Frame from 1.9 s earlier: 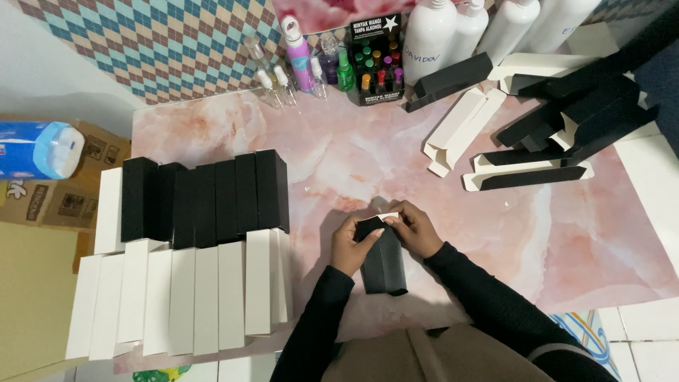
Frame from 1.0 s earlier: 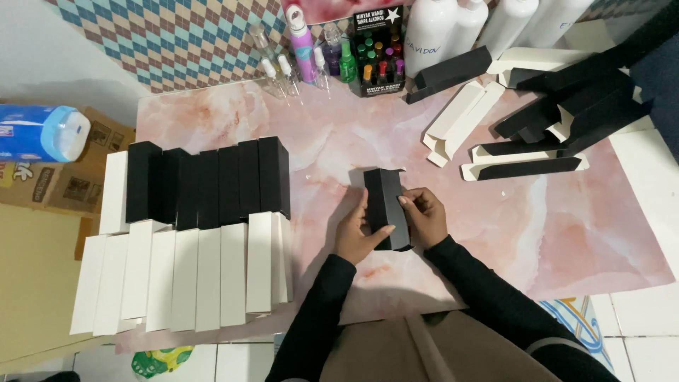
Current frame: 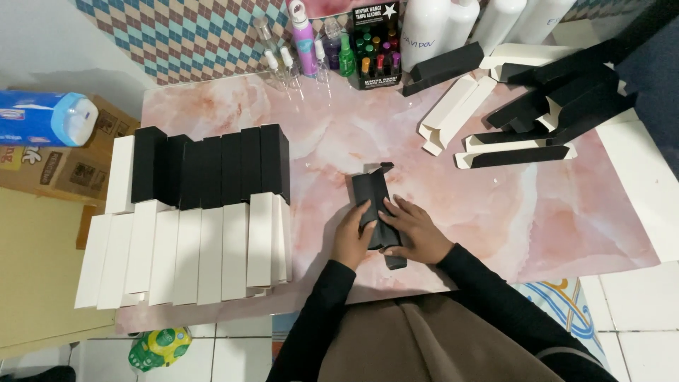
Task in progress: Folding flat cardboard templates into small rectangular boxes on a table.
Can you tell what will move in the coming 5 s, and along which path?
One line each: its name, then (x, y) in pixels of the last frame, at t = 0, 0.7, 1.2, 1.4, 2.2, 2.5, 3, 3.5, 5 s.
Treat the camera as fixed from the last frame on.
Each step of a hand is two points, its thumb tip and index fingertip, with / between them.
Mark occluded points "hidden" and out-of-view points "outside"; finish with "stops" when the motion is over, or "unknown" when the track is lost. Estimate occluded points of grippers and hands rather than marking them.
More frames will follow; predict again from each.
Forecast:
right hand: (383, 254)/(380, 216) (389, 203)/(393, 202) (386, 182)/(391, 179) (389, 203)/(395, 200) (389, 224)/(396, 225) (372, 188)/(375, 185) (373, 197)/(377, 195) (378, 237)/(385, 240) (385, 230)/(384, 222)

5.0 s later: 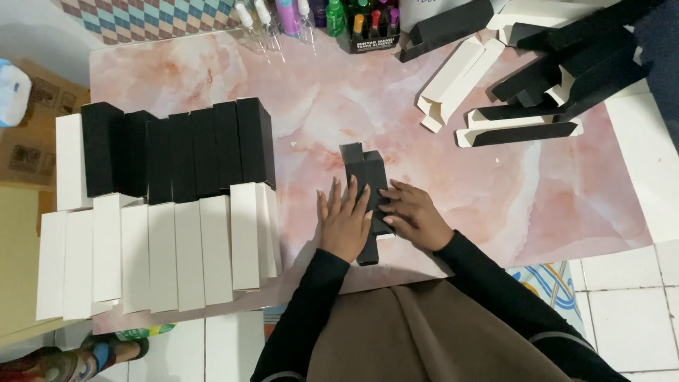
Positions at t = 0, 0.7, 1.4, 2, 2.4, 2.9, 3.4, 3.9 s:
black cardboard box: (367, 198) (367, 196) (364, 195) (381, 204) (393, 199) (381, 197) (378, 203) (382, 206)
left hand: (370, 212)/(369, 186) (382, 229)/(370, 188) (386, 229)/(366, 181) (384, 216)/(358, 174) (396, 225)/(379, 176) (378, 223)/(377, 192) (379, 224)/(384, 191) (381, 225)/(371, 210)
right hand: (382, 219)/(380, 209) (380, 236)/(386, 212) (384, 223)/(388, 194) (397, 209)/(401, 180) (399, 222)/(420, 169) (393, 214)/(394, 190) (391, 221)/(386, 204) (396, 227)/(402, 208)

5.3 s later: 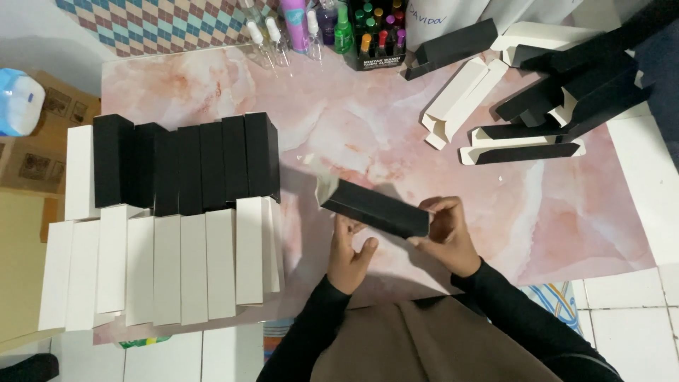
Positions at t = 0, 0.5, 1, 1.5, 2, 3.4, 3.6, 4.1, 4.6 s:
black cardboard box: (373, 208) (397, 221) (390, 220) (384, 215) (382, 215) (389, 218) (387, 218) (382, 219) (380, 218)
left hand: (370, 239)/(344, 202) (390, 243)/(387, 208) (381, 238)/(387, 216) (381, 236)/(384, 212) (379, 234)/(380, 206) (381, 237)/(386, 215) (378, 236)/(383, 214) (378, 234)/(378, 209) (378, 233)/(379, 224)
right hand: (410, 240)/(439, 210) (396, 245)/(395, 214) (398, 239)/(397, 216) (394, 236)/(389, 214) (391, 234)/(386, 212) outside/(676, 289) (630, 324)/(613, 230) (386, 220)/(388, 199) (391, 229)/(389, 228)

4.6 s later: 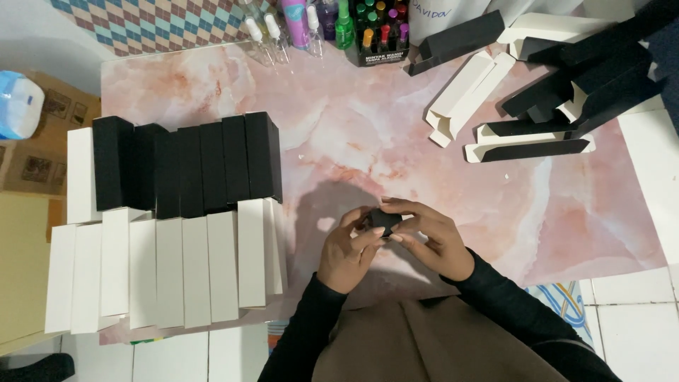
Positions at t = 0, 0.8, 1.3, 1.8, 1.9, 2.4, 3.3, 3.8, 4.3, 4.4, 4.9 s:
black cardboard box: (383, 222) (390, 228) (380, 215) (378, 214) (379, 213) (386, 221) (385, 237) (380, 214) stops
left hand: (381, 236)/(382, 228) (398, 280)/(370, 213) (392, 263)/(369, 213) (391, 258)/(369, 214) (391, 257)/(369, 214) (376, 253)/(382, 230) (393, 254)/(384, 223) (383, 257)/(381, 221) (390, 259)/(377, 224) (391, 259)/(377, 224) (385, 262)/(375, 222)
right hand: (394, 233)/(392, 233) (386, 190)/(394, 181) (376, 217)/(383, 164) (370, 184)/(371, 170) (369, 183)/(368, 171) (389, 199)/(387, 189) (401, 244)/(394, 233) (378, 178)/(386, 169) (362, 186)/(388, 177) (363, 182)/(385, 176) (374, 166)/(382, 178)

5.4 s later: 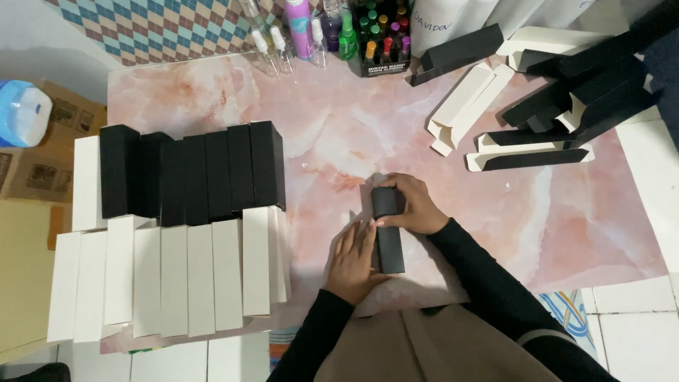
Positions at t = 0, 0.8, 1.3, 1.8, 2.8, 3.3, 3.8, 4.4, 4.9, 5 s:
black cardboard box: (388, 229) (389, 222) (393, 224) (391, 222) (390, 213) (378, 213) (263, 177) (164, 146) (149, 151) (147, 150)
left hand: (395, 278)/(375, 220) (396, 269)/(379, 222) (397, 271)/(387, 225) (397, 270)/(392, 229) (390, 263)/(381, 222) (383, 276)/(366, 234) (265, 272)/(236, 233) (165, 190)/(141, 155) (161, 197)/(131, 165) (162, 198)/(133, 166)
right hand: (374, 223)/(380, 186) (390, 201)/(391, 178) (384, 225)/(391, 178) (402, 174)/(401, 166) (391, 213)/(398, 182) (388, 265)/(379, 236) (273, 265)/(250, 226) (123, 173)/(128, 159) (109, 185)/(119, 174) (108, 186)/(120, 175)

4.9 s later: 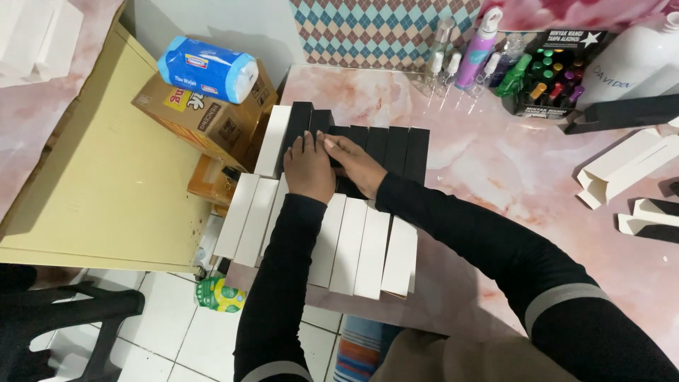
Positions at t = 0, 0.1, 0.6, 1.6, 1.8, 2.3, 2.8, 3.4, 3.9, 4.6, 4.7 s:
black cardboard box: (319, 131) (318, 130) (316, 149) stops
black box template with white flaps: outside outside outside outside outside outside outside outside outside (494, 256) (497, 253)
left hand: (329, 167)/(319, 135) (328, 169)/(318, 136) (392, 175)/(376, 132) (564, 290)/(575, 242) (568, 288)/(577, 239) (566, 285)/(569, 238) (648, 256)/outside outside outside (559, 259)/(553, 227) (561, 257)/(550, 223)
right hand: (326, 141)/(320, 138) (325, 142)/(319, 139) (385, 168)/(382, 133) (574, 282)/(578, 246) (576, 279)/(580, 244) (577, 275)/(577, 243) (672, 239)/outside outside outside (545, 267)/(551, 243) (550, 263)/(553, 243)

